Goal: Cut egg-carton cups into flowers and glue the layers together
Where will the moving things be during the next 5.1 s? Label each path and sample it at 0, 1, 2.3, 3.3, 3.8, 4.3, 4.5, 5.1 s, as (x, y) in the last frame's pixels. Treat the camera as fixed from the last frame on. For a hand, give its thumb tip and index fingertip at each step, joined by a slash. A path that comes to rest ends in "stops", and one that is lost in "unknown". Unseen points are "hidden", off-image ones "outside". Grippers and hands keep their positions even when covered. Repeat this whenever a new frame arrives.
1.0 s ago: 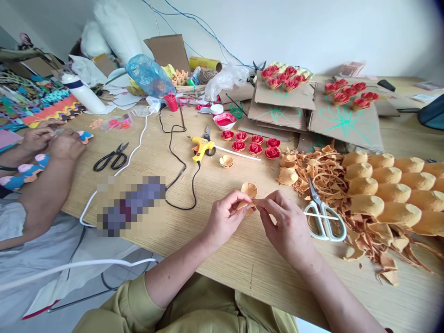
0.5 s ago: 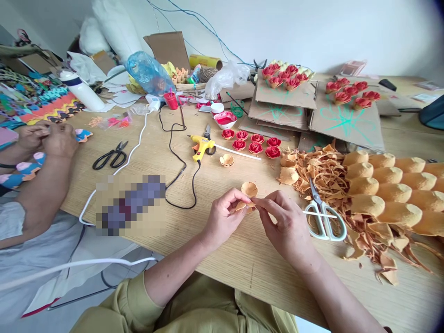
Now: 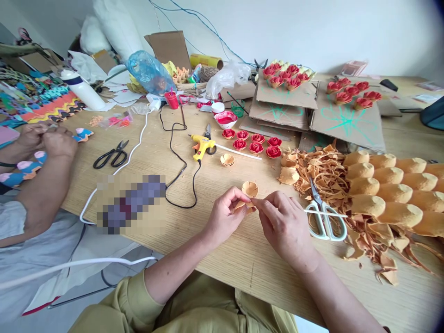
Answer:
thin wooden stick: (310, 212) (313, 220) (315, 215) stops
left hand: (253, 205)/(248, 204) (253, 208)/(256, 198) (258, 205)/(253, 206) stops
right hand: (260, 206)/(254, 204) (263, 207)/(256, 205) (261, 208)/(256, 210) (260, 207)/(258, 210) (259, 207)/(257, 209) (260, 206)/(257, 206) (261, 207)/(258, 210) (260, 207)/(259, 212)

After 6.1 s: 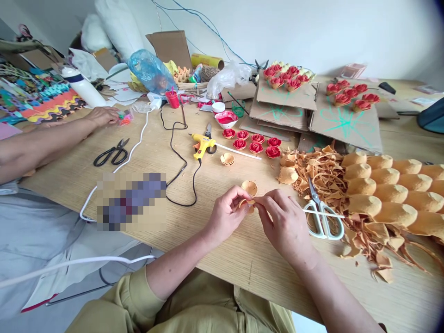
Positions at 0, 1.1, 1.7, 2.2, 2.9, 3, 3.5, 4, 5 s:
thin wooden stick: (309, 212) (307, 214) (308, 219) (309, 221) (315, 217) (315, 217) (315, 218) (315, 217) (313, 213)
left hand: (256, 202)/(250, 202) (254, 204)/(248, 204) (245, 200)/(251, 196) (248, 203)/(257, 193) (253, 201)/(258, 198) (251, 201)/(258, 198) (254, 202)/(255, 202) (256, 201)/(254, 205) (258, 199)/(253, 203)

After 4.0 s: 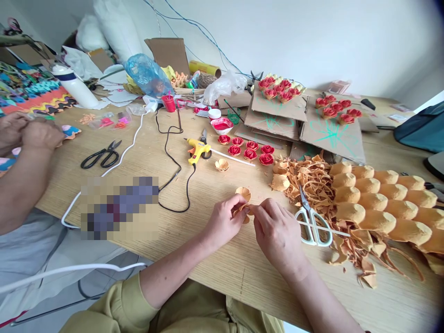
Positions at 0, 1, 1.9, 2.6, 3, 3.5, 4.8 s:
right hand: (256, 212)/(252, 216) (256, 208)/(252, 208) (256, 207)/(252, 209) (256, 208)/(253, 211) (256, 208)/(252, 212) (257, 207)/(251, 208) (260, 207)/(249, 202)

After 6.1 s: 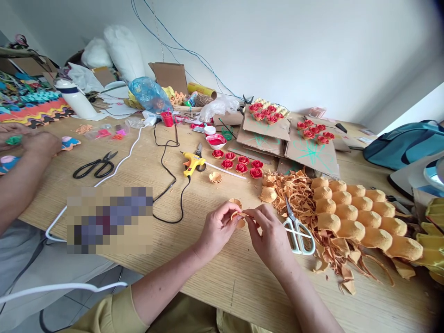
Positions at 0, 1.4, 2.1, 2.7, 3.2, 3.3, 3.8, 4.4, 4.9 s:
left hand: (242, 216)/(241, 216) (241, 221)/(243, 210) (231, 220)/(242, 210) (235, 217)/(241, 211) stops

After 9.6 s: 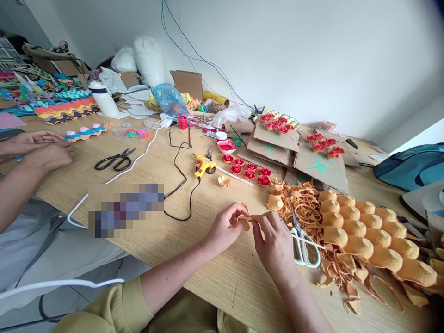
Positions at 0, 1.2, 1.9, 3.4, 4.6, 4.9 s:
thin wooden stick: (296, 237) (300, 244) (301, 244) (306, 245) (295, 237) (297, 235)
left hand: (244, 223)/(247, 218) (247, 217)/(252, 212) (251, 222)/(253, 210) (249, 215)/(248, 211) (254, 226)/(251, 210) (254, 226)/(247, 212)
right hand: (256, 222)/(251, 221) (260, 222)/(255, 218) (260, 221)/(255, 219) (266, 220)/(261, 217) (253, 222)/(252, 217) (254, 223)/(254, 214)

